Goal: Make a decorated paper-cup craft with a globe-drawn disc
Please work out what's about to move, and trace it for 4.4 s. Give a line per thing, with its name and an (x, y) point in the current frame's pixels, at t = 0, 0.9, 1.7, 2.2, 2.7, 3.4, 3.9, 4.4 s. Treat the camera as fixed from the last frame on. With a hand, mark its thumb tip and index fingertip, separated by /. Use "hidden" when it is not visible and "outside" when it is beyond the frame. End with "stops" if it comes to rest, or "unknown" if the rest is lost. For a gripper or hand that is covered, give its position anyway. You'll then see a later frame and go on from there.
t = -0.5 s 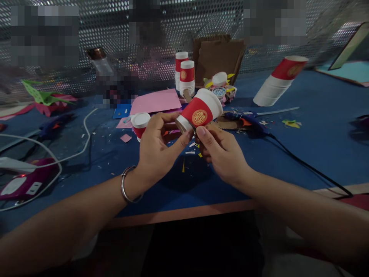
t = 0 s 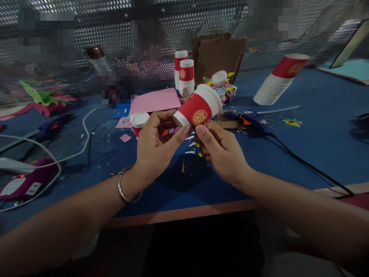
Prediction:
red and white paper cup: (198, 108) (195, 109) (186, 123) (186, 123) (190, 121) stops
white paper cup base disc: hidden hidden (177, 127) (176, 154) stops
small dark cutting tool: hidden (195, 132) (199, 117) (206, 120) (209, 120) (208, 121) (205, 120) (206, 124)
left hand: (194, 129)/(179, 116) (193, 134)/(176, 118) (188, 135)/(175, 115) (183, 152)/(181, 143) (185, 138)/(186, 130) (180, 136)/(189, 124) (176, 137)/(186, 130) (181, 136)/(182, 130)
right hand: (193, 126)/(203, 142) (193, 125)/(202, 144) (202, 117)/(207, 138) (195, 122)/(207, 125) (198, 122)/(204, 123) (193, 123)/(203, 123) (194, 126)/(204, 124) (199, 130)/(202, 126)

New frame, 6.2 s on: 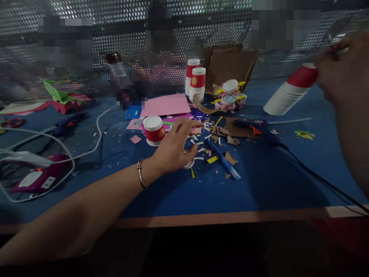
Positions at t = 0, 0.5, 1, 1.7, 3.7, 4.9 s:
red and white paper cup: (155, 131) (155, 131) (170, 127) (198, 121) (191, 112) (188, 112)
small dark cutting tool: hidden hidden hidden (229, 112) (199, 131) (198, 131)
left hand: (193, 144)/(203, 128) (164, 127)/(154, 107) unknown

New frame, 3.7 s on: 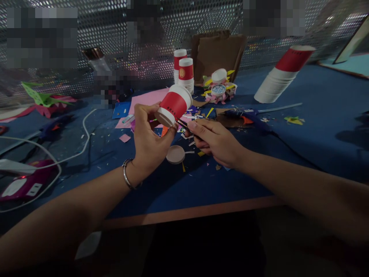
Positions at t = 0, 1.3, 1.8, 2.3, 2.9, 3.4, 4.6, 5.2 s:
red and white paper cup: (175, 105) (173, 105) (176, 106) (185, 106) (188, 107) (188, 108) (188, 104) (190, 108)
left hand: (180, 127)/(161, 111) (177, 128)/(159, 111) (181, 128)/(165, 112) (187, 127)/(168, 112) (190, 129)/(172, 118) (182, 122)/(171, 118) (185, 124)/(171, 116) (187, 128)/(174, 118)
right hand: (183, 120)/(188, 138) (181, 118)/(187, 137) (181, 119)/(189, 136) (182, 112)/(191, 130) (184, 113)/(192, 136) (185, 114)/(193, 137) (187, 115)/(195, 140) (188, 117)/(196, 140)

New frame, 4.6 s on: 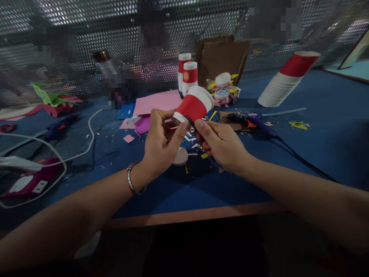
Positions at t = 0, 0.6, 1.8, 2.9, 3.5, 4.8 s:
red and white paper cup: (193, 107) (195, 111) (194, 110) (194, 109) (209, 96) (205, 99)
left hand: (189, 127)/(176, 118) (191, 130)/(179, 120) (192, 128)/(177, 114) (190, 128)/(183, 116) (206, 114)/(193, 101) (202, 119)/(187, 105)
right hand: (192, 117)/(199, 142) (193, 119)/(200, 143) (193, 118)/(199, 142) (193, 119)/(200, 142) (209, 107)/(212, 133) (206, 109)/(210, 134)

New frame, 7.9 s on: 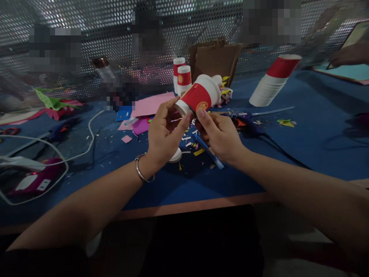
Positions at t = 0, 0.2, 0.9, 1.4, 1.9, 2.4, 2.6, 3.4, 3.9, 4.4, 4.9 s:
left hand: (193, 119)/(186, 101) (194, 123)/(186, 104) (191, 115)/(184, 107) (196, 121)/(188, 102) (193, 116)/(188, 100) (192, 113)/(190, 100) (193, 114)/(190, 101) (196, 117)/(189, 98) (193, 114)/(186, 99) (188, 112)/(181, 102) (191, 119)/(183, 103)

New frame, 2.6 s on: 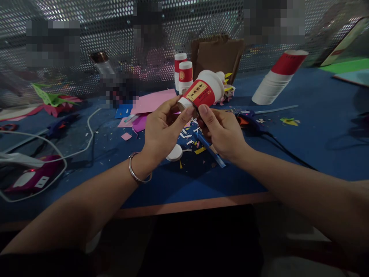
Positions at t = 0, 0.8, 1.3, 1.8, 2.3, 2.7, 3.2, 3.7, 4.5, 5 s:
red and white paper cup: (201, 93) (201, 94) (201, 93) (200, 92) (199, 94) (199, 94) (199, 93) (200, 88) (192, 117) (192, 117)
white paper cup base disc: hidden hidden hidden hidden hidden hidden hidden hidden (178, 104) (176, 120)
left hand: (195, 110)/(192, 97) (198, 114)/(191, 94) (195, 110)/(187, 95) (189, 108)/(183, 98) (192, 116)/(184, 99) (195, 116)/(185, 99) (197, 116)/(188, 97) (193, 111)/(184, 92) (187, 110)/(179, 98) (182, 125)/(186, 114)
right hand: (200, 106)/(205, 129) (200, 104)/(205, 131) (199, 105)/(207, 130) (197, 105)/(203, 130) (198, 108)/(205, 132) (199, 105)/(204, 131) (198, 107)/(204, 131) (197, 107)/(205, 131) (206, 98)/(206, 125) unknown

